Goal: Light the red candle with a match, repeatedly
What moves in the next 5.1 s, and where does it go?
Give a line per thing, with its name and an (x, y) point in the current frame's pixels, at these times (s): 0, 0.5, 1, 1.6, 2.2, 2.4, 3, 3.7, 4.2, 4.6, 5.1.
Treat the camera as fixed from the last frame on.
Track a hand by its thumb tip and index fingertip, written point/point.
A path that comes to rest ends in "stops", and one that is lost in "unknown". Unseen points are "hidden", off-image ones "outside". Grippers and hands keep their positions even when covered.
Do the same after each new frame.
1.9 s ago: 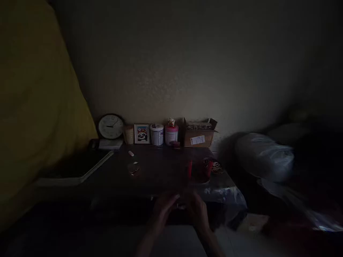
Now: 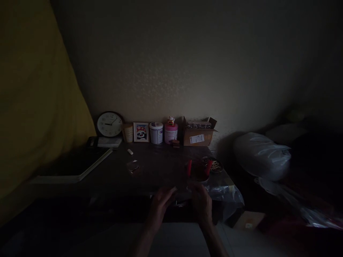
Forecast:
wooden match: hidden hidden hidden hidden (195, 179) (197, 181) (197, 182) (196, 180) (197, 176) (196, 170) (196, 163)
left hand: (171, 191)/(173, 189) (175, 191)/(176, 190) (172, 191)/(173, 189) (174, 190)/(174, 189) (166, 188)/(170, 185) stops
right hand: (193, 188)/(190, 185) (189, 193)/(184, 190) (193, 187)/(191, 185) (188, 195)/(182, 192) (201, 184)/(198, 184) (202, 184)/(201, 183) (202, 184)/(200, 184) (201, 185)/(198, 182) (200, 180)/(198, 177) (201, 174)/(200, 173) (200, 166)/(200, 166)

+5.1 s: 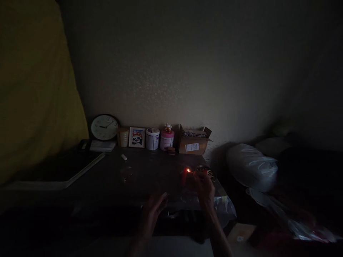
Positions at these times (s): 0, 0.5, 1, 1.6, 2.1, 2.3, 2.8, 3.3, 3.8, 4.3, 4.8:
small brown matchbox: (162, 197) (162, 196) (162, 196) (163, 196) (163, 196) (163, 197) (166, 197) (168, 199) (168, 198) (168, 199) (174, 203)
wooden match: (191, 172) (189, 170) (188, 169) (188, 169) (188, 169) (195, 170) (229, 189) (218, 180) (207, 170) hidden hidden
left hand: (162, 196)/(165, 191) (162, 196)/(165, 192) (162, 195)/(165, 191) (161, 196)/(165, 192) (162, 196)/(165, 192) (163, 196)/(166, 192) (164, 197)/(168, 194) (168, 198)/(169, 198) (165, 198)/(165, 200) (166, 199)/(166, 201) unknown
right hand: (195, 175)/(195, 175) (194, 171)/(193, 172) (191, 171)/(191, 172) (192, 171)/(191, 171) (193, 171)/(193, 171) (202, 173)/(201, 174) (231, 192)/(227, 192) (220, 182)/(218, 182) (210, 168)/(210, 170) (210, 190)/(208, 193) (176, 202)/(173, 199)

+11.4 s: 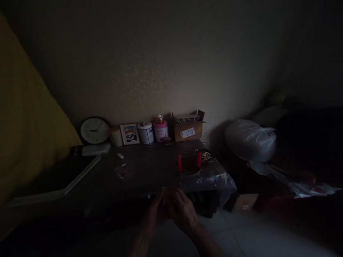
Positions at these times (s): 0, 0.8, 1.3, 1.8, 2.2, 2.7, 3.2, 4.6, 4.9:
small brown matchbox: (167, 201) (167, 201) (168, 207) (168, 210) (167, 209) (166, 205) (167, 205) (165, 198) (163, 198)
wooden match: hidden hidden hidden hidden (173, 196) (175, 190) (179, 187) (178, 185) (177, 185)
left hand: (164, 191)/(172, 189) (165, 192)/(172, 188) (166, 198)/(173, 199) (166, 200)/(172, 203) (166, 200)/(172, 197) (163, 197)/(168, 197) (164, 198)/(170, 196) (159, 194)/(163, 184) (159, 192)/(163, 183)
right hand: (171, 202)/(164, 192) (170, 201)/(166, 194) (173, 201)/(168, 196) (174, 200)/(170, 199) (177, 200)/(173, 200) (177, 192)/(176, 192) (180, 189)/(180, 191) (177, 193)/(177, 190) (167, 206)/(166, 190)

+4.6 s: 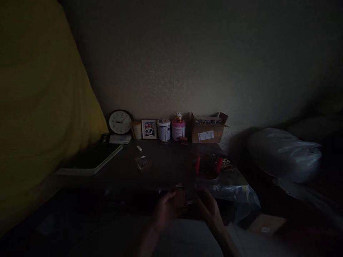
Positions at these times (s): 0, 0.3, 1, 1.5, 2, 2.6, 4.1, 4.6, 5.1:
left hand: (175, 192)/(179, 183) (175, 190)/(179, 182) (177, 192)/(182, 184) (177, 191)/(183, 187) (177, 191)/(185, 191) (178, 190)/(183, 192) (183, 200)/(184, 191) (183, 199)/(184, 192) (182, 195)/(184, 191)
right hand: (194, 195)/(193, 192) (183, 206)/(183, 190) (183, 205)/(182, 188) (182, 205)/(182, 188) (183, 204)/(182, 190) (189, 198)/(189, 190) (188, 200)/(185, 194) (188, 200)/(185, 194) (193, 196)/(191, 187)

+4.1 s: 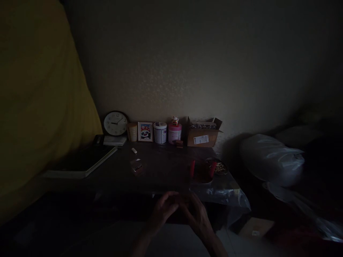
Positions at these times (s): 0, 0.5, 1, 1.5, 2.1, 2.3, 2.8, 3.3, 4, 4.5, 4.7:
small brown matchbox: (180, 199) (179, 199) (176, 198) (174, 198) (174, 196) (175, 195) (175, 197) (176, 201) (178, 215) (179, 216) (168, 213)
left hand: (178, 203)/(179, 194) (177, 202)/(179, 195) (177, 199)/(178, 195) (175, 197)/(177, 191) (175, 195)/(178, 190) (177, 195)/(179, 191) (178, 196)/(179, 192) (178, 199)/(180, 194) (178, 214)/(182, 209) (179, 215)/(179, 209) (170, 214)/(170, 209)
right hand: (183, 203)/(180, 198) (182, 203)/(179, 198) (188, 199)/(186, 191) (193, 195)/(191, 192) (192, 195)/(189, 192) (190, 197)/(188, 194) (187, 200)/(184, 196) (186, 201)/(182, 199) (197, 218)/(190, 211) (208, 210)/(202, 207) (213, 208)/(211, 204)

